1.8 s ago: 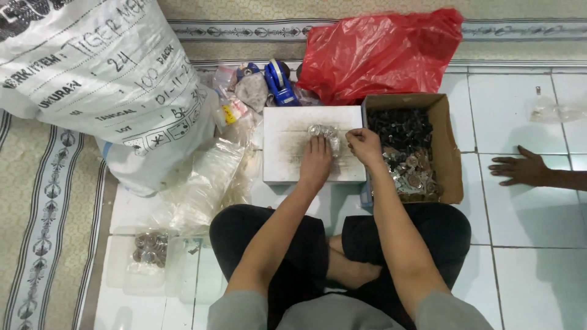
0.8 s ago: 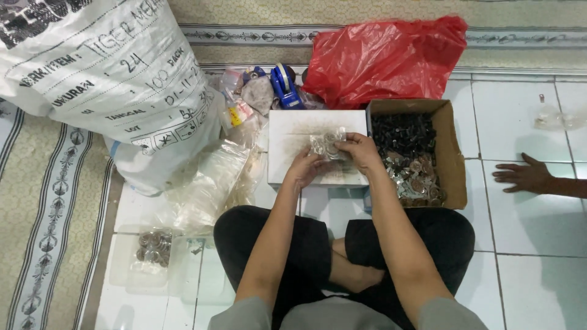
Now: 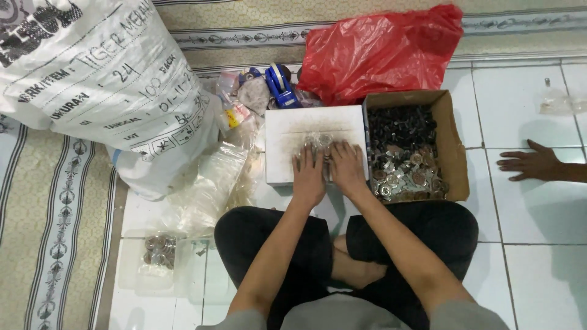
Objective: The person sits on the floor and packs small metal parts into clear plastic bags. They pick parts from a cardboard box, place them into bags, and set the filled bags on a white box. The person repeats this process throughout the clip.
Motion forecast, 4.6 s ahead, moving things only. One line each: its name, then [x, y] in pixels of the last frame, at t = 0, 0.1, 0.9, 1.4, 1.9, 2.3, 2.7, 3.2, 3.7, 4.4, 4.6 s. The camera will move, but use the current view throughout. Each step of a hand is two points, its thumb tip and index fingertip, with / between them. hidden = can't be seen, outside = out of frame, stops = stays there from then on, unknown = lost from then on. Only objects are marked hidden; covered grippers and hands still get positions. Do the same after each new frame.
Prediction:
clear plastic bag filled with metal parts: [321, 148] [321, 151] [319, 153] [321, 153] [329, 153] [329, 154] [327, 153] [325, 145] [304, 159] [172, 233] [165, 247]
left hand: [321, 176]/[321, 149] [318, 170]/[310, 148] [323, 149]/[316, 143] [318, 146]/[311, 142] [317, 153]/[304, 128] [330, 171]/[325, 146] [328, 172]/[321, 149] [312, 149]/[312, 148] [288, 153]/[290, 154] [160, 248]/[161, 243] [149, 268]/[149, 263]
right hand: [330, 159]/[330, 148] [329, 161]/[331, 151] [323, 146]/[330, 132] [326, 151]/[333, 149] [337, 146]/[352, 132] [331, 164]/[332, 141] [330, 156]/[327, 140] [338, 134]/[340, 136] [307, 143]/[311, 134] [172, 220]/[166, 210] [163, 238]/[154, 230]

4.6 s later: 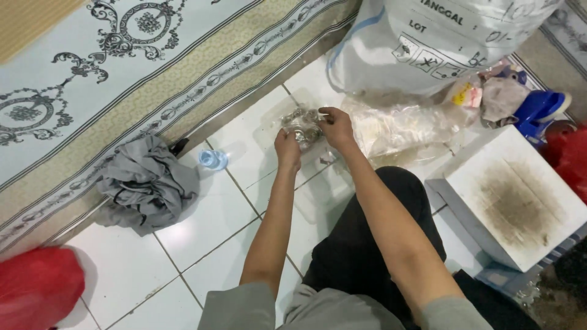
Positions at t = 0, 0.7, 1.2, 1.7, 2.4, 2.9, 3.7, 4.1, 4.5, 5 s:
bunch of round silver metal parts: hidden hidden hidden hidden hidden hidden [541, 274] [539, 273] [560, 280] [555, 270]
left hand: [293, 134]/[290, 128] [309, 153]/[305, 137] [382, 149]/[380, 149] [375, 146]/[375, 131] [533, 291]/[530, 287] [563, 304]/[559, 295] [581, 290]/[573, 283] [569, 282]/[567, 279] [575, 285]/[573, 281] outside/[586, 274]
right hand: [321, 124]/[321, 111] [312, 143]/[311, 137] [466, 191]/[466, 182] [474, 244]/[472, 235] [557, 313]/[564, 313] [546, 315]/[543, 315] [566, 303]/[569, 299] [564, 305]/[567, 298] outside [586, 289]/outside

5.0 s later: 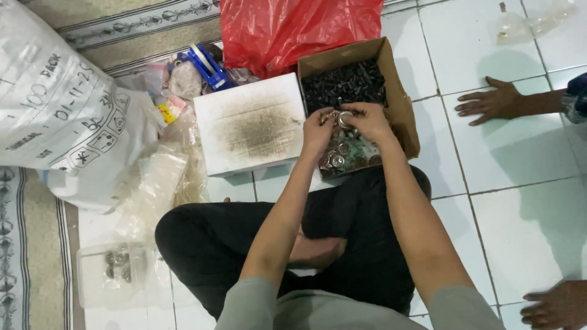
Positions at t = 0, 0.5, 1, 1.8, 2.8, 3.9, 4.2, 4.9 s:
bunch of round silver metal parts: [338, 118] [275, 120] [267, 121] [267, 121] [268, 121] [256, 125] stops
left hand: [334, 116]/[333, 109] [254, 121]/[256, 113] [277, 143]/[266, 119] [276, 135]/[251, 117] [258, 125]/[259, 122] [330, 144]/[331, 151] [335, 152]/[335, 152] [296, 135]/[300, 125]
right hand: [341, 118]/[342, 107] [271, 112]/[270, 106] [280, 122]/[275, 114] [367, 113]/[372, 110] [271, 114]/[272, 113] [347, 148]/[343, 142] [346, 145]/[342, 140] [309, 129]/[311, 121]

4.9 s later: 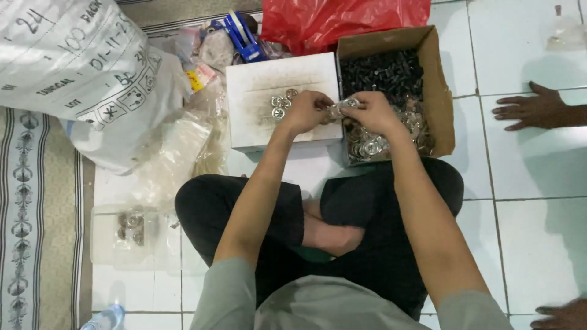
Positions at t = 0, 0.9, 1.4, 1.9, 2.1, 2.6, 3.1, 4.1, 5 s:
bunch of round silver metal parts: [341, 108] [295, 102] hidden hidden hidden hidden hidden hidden hidden
bunch of round silver metal parts: hidden hidden hidden hidden hidden [369, 115] [305, 106] hidden hidden
left hand: [330, 116]/[335, 107] [287, 113]/[278, 93] [350, 126]/[352, 116] [352, 125]/[351, 127] [354, 128]/[352, 128] [364, 114]/[364, 107] [293, 106]/[290, 98] [285, 103]/[279, 91] [298, 127]/[290, 96]
right hand: [344, 111]/[346, 104] [301, 93]/[298, 80] [375, 122]/[374, 111] [361, 131]/[359, 135] [367, 124]/[366, 127] [374, 113]/[377, 115] [304, 100]/[310, 101] [298, 83]/[304, 87] [287, 127]/[292, 100]

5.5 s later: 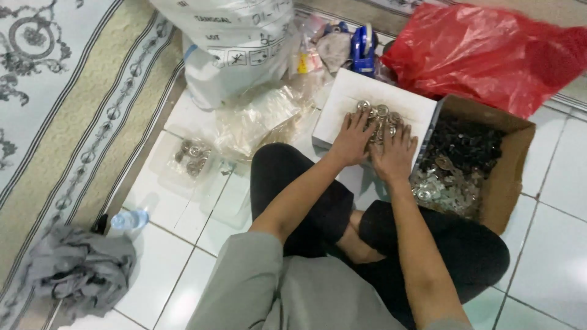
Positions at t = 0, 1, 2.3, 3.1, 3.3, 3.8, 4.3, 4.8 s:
small clear plastic bag: hidden [263, 110] [392, 155] [372, 172] [368, 169] [373, 178] [367, 177] [374, 170]
left hand: [368, 152]/[377, 123] [261, 114]/[262, 111] [387, 160]/[385, 155] [366, 156]/[366, 161] [355, 153]/[357, 159] [362, 166]/[364, 163] [366, 169]/[368, 173] [361, 177]/[360, 163]
right hand: [368, 144]/[386, 123] [366, 143]/[397, 122] [397, 155]/[404, 159] [386, 171]/[384, 170] [378, 171]/[384, 154] [379, 182]/[385, 174] [385, 174]/[387, 170] [386, 177]/[402, 162]

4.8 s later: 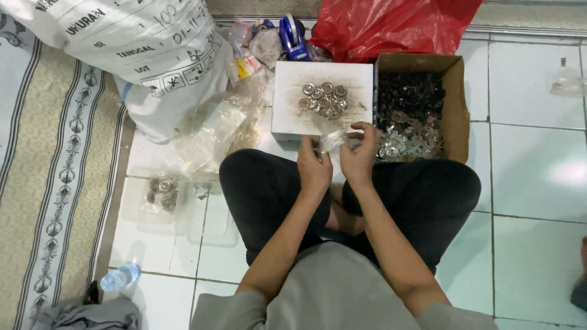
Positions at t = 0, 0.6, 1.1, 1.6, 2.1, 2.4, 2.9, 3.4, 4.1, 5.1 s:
small clear plastic bag: [333, 142] [333, 153] [340, 136] [334, 123] [321, 116] [308, 106] [313, 104] [317, 104] [310, 104] [304, 100]
bunch of round silver metal parts: [324, 100] [324, 100] [324, 100] [324, 100] [324, 100] [330, 99] [322, 98] [326, 94] [317, 99] [307, 104]
left hand: [323, 152]/[318, 141] [330, 145]/[328, 145] [330, 150]/[328, 136] [324, 125]/[321, 116] [311, 111]/[308, 106] [296, 101]/[296, 99] [301, 100]/[300, 98] [307, 99]/[306, 96] [308, 97]/[301, 90] [290, 96]/[291, 88]
right hand: [346, 145]/[354, 126] [342, 146]/[342, 137] [355, 141]/[361, 118] [347, 122]/[344, 112] [328, 117]/[332, 106] [323, 124]/[343, 79] [333, 106]/[330, 99] [342, 76]/[335, 67] [322, 101]/[319, 93] [322, 103]/[313, 95]

